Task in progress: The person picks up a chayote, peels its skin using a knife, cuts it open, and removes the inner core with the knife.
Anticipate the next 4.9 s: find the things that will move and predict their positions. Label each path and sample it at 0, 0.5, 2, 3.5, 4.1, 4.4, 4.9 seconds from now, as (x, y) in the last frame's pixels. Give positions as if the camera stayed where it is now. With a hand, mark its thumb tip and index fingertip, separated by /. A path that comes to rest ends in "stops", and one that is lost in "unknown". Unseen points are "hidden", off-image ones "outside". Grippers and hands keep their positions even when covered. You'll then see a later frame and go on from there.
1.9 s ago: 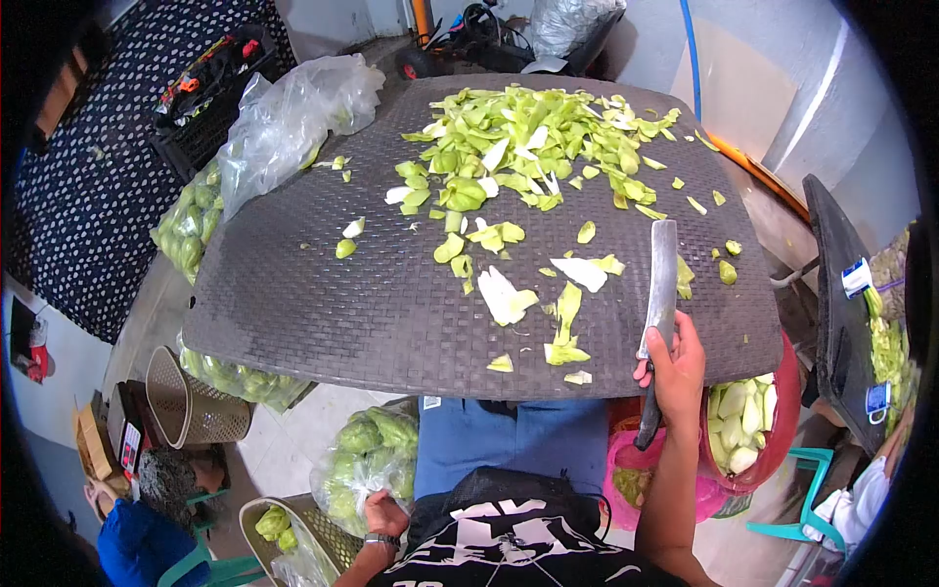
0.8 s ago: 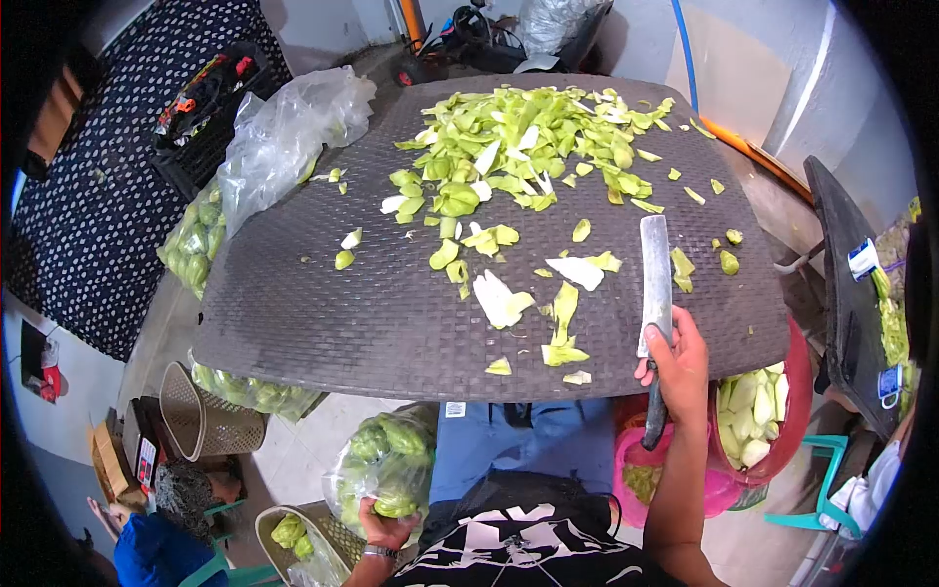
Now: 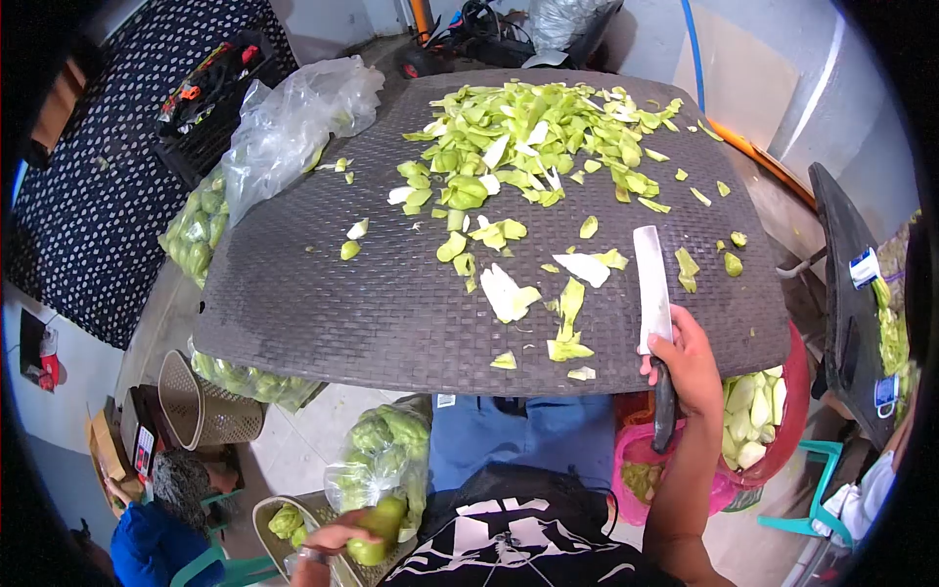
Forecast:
large kitchen knife with black handle: (656, 329) (521, 328) (513, 306) (602, 305) (506, 317) (520, 386) (553, 346)
green chayote: (377, 530) (430, 362) (547, 346) (514, 316) (515, 338) (522, 330) (518, 331)
left hand: (373, 535)/(380, 513) (460, 406)/(435, 330) (550, 374)/(535, 319) (496, 330)/(492, 296) (539, 399)/(512, 293) (536, 347)/(512, 281) (540, 392)/(501, 289)
right hand: (649, 337)/(649, 313) (529, 368)/(583, 352) (545, 333)/(579, 314) (573, 313)/(553, 323) (510, 382)/(555, 274) (512, 428)/(568, 285) (553, 377)/(595, 297)

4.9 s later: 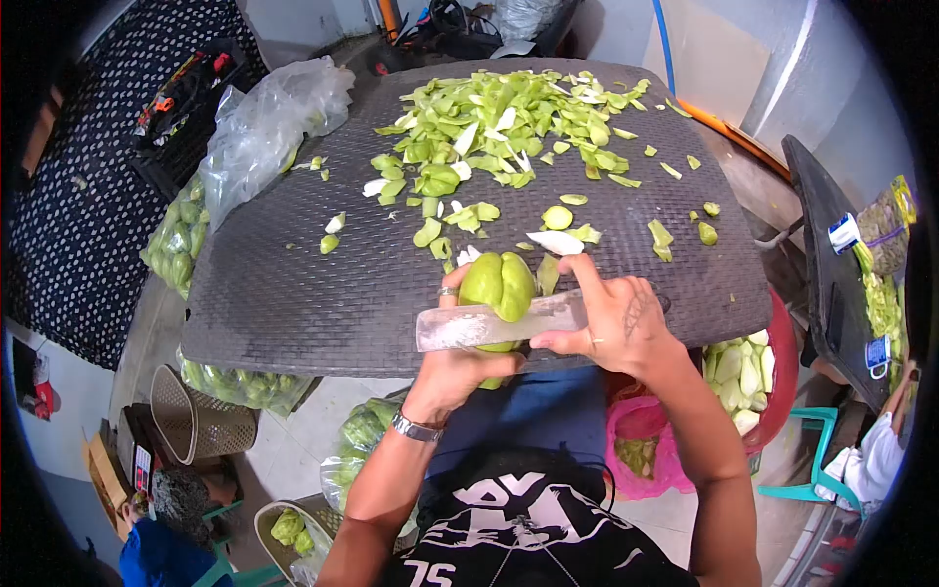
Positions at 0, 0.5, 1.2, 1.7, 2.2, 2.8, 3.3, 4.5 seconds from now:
large kitchen knife with black handle: (531, 317) (524, 306) (551, 257) (582, 214) (511, 346) (517, 332) (570, 213) (580, 253)
green chayote: (496, 305) (517, 309) (486, 289) (464, 297) (496, 315) (522, 333) (469, 302) (506, 315)
left hand: (522, 364)/(476, 265) (539, 365)/(500, 271) (513, 342)/(480, 263) (448, 314)/(483, 271) (521, 343)/(499, 274) (530, 383)/(512, 299) (468, 328)/(486, 268) (544, 361)/(494, 275)
right hand: (533, 347)/(568, 267) (536, 323)/(574, 262) (564, 262)/(594, 248) (604, 215)/(604, 259) (513, 380)/(575, 328) (534, 348)/(577, 306) (595, 217)/(609, 274) (584, 268)/(620, 272)

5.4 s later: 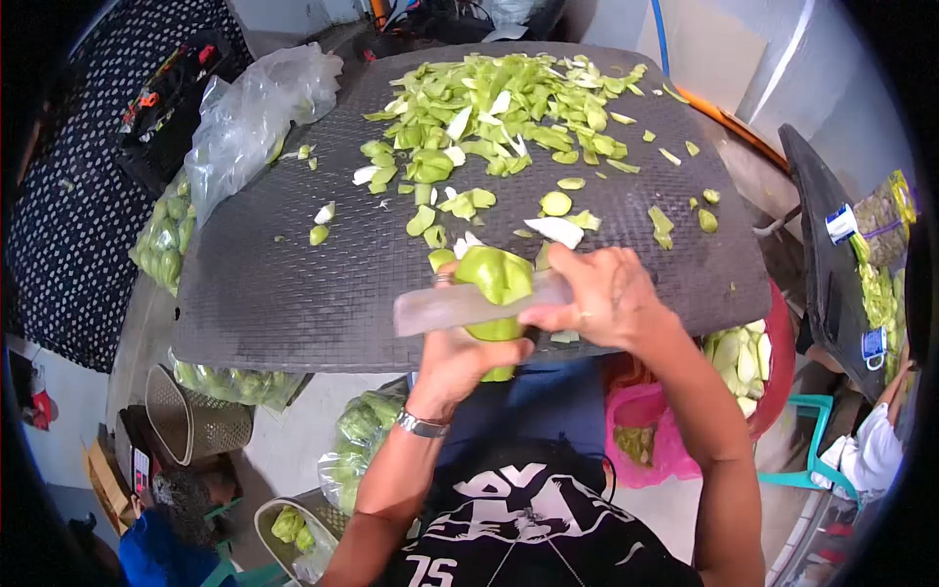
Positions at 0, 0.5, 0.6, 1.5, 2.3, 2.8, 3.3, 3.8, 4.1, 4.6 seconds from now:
large kitchen knife with black handle: (516, 298) (557, 218) (561, 200) (600, 267) (617, 293) (537, 179) (499, 352) (508, 340) (541, 270) (508, 311)
green chayote: (493, 304) (522, 315) (502, 305) (462, 301) (480, 318) (459, 314) (488, 300) (500, 303) (494, 329) (484, 311)
left hand: (532, 348)/(477, 268) (552, 336)/(534, 280) (510, 296)/(524, 277) (381, 282)/(454, 258) (430, 301)/(501, 280) (426, 294)/(480, 279) (449, 284)/(493, 265) (463, 288)/(501, 263) (453, 308)/(498, 281) (437, 293)/(477, 271)
right hand: (522, 324)/(565, 274) (569, 228)/(604, 257) (578, 220)/(615, 257) (609, 327)/(640, 308) (630, 336)/(657, 324) (541, 241)/(588, 235) (495, 390)/(555, 327) (511, 372)/(560, 316) (542, 297)/(584, 268) (512, 341)/(568, 315)

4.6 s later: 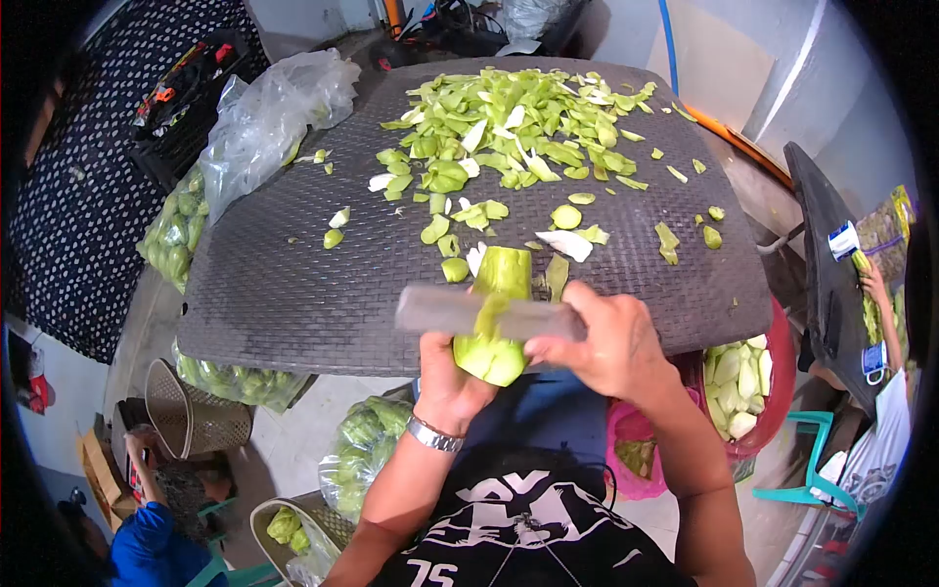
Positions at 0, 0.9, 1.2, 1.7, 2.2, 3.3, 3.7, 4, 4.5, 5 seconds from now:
large kitchen knife with black handle: (521, 318) (506, 336) (583, 274) (540, 297) (558, 255) (504, 362) (523, 329) (522, 336) (589, 223) (509, 335)
green chayote: (496, 318) (499, 318) (471, 321) (491, 336) (483, 318) (495, 305) (493, 302) (495, 299) (507, 306) (508, 294)
left hand: (452, 299)/(490, 280) (456, 303)/(490, 285) (437, 302)/(481, 283) (449, 293)/(484, 280) (437, 293)/(492, 282) (456, 284)/(507, 279) (443, 285)/(500, 270) (452, 289)/(510, 271) (458, 288)/(526, 278) (465, 285)/(515, 273)
right hand: (524, 347)/(578, 324) (506, 365)/(557, 318) (590, 288)/(632, 281) (546, 319)/(594, 295) (575, 282)/(610, 308) (502, 397)/(554, 340) (525, 364)/(572, 320) (521, 370)/(569, 312) (606, 242)/(619, 297) (507, 368)/(560, 317)

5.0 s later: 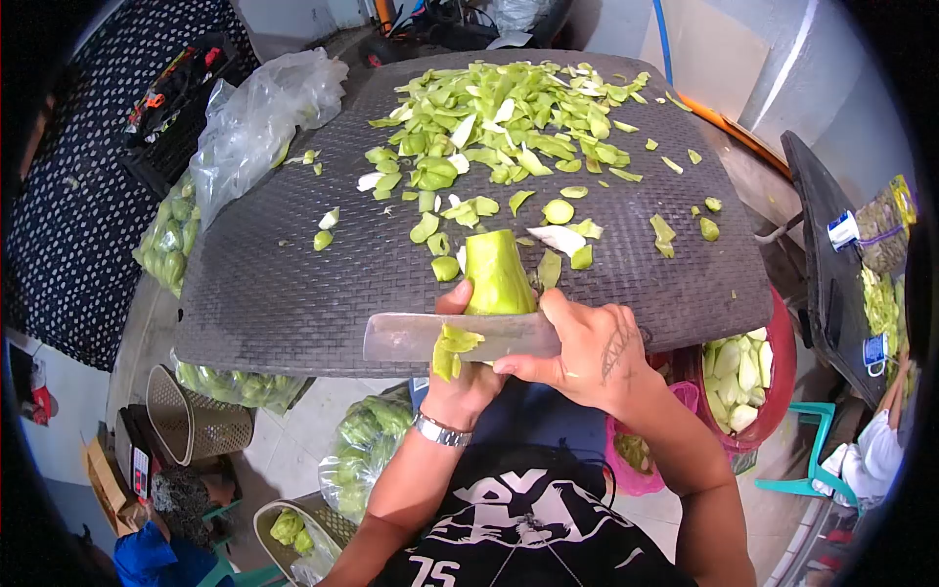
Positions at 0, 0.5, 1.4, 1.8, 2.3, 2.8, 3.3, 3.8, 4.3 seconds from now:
large kitchen knife with black handle: (499, 336) (510, 334) (566, 238) (531, 280) (505, 350) (498, 354) (520, 328) (536, 317) (576, 253)
green chayote: (497, 293) (502, 302) (486, 315) (485, 314) (486, 300) (495, 294) (493, 309) (500, 331) (511, 354)
left hand: (453, 286)/(504, 272) (461, 290)/(512, 277) (438, 297)/(506, 286) (437, 277)/(491, 265) (442, 290)/(494, 274) (451, 280)/(505, 266) (438, 290)/(494, 268) (455, 318)/(506, 290) (471, 328)/(518, 297)
right hand: (497, 370)/(551, 316) (509, 371)/(556, 308) (571, 250)/(612, 250) (555, 315)/(593, 313) (503, 384)/(562, 337) (503, 387)/(555, 338) (533, 363)/(581, 331) (542, 348)/(586, 318) (583, 280)/(621, 280)

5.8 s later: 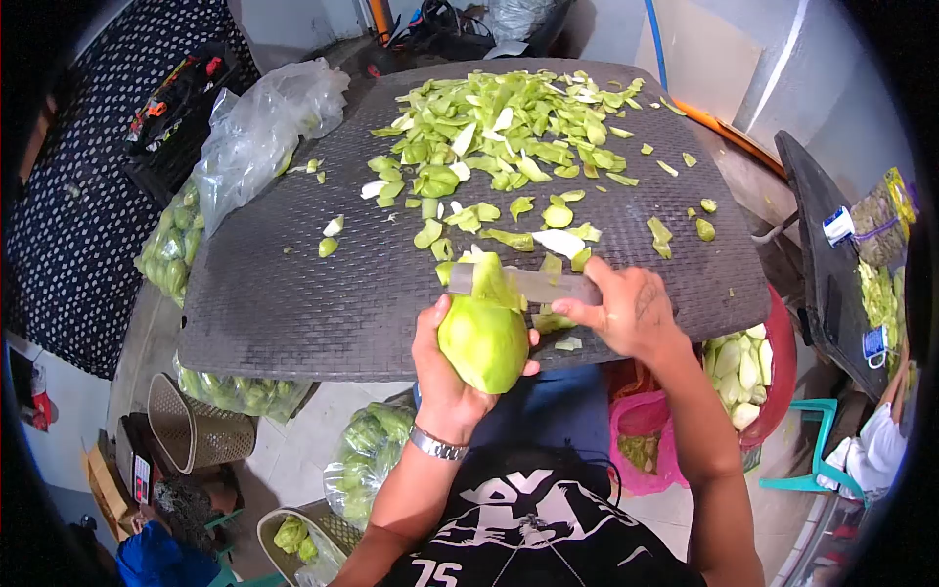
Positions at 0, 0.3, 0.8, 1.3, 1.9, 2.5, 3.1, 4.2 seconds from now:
large kitchen knife with black handle: (546, 288) (576, 235) (496, 373) (506, 364) (492, 302) (507, 356) (538, 283) (536, 322)
green chayote: (484, 332) (494, 329) (482, 305) (487, 312) (471, 301) (482, 307) (479, 320) (484, 300)
left hand: (438, 296)/(503, 285) (448, 299)/(515, 288) (450, 280)/(491, 273) (465, 286)/(495, 276) (439, 298)/(455, 270) (441, 298)/(491, 281) (432, 275)/(494, 271) (446, 275)/(495, 262)
right hand: (553, 308)/(593, 282) (590, 242)/(621, 267) (498, 406)/(524, 295) (516, 397)/(520, 303) (503, 338)/(522, 269) (520, 398)/(515, 293) (566, 312)/(580, 265) (543, 354)/(587, 323)

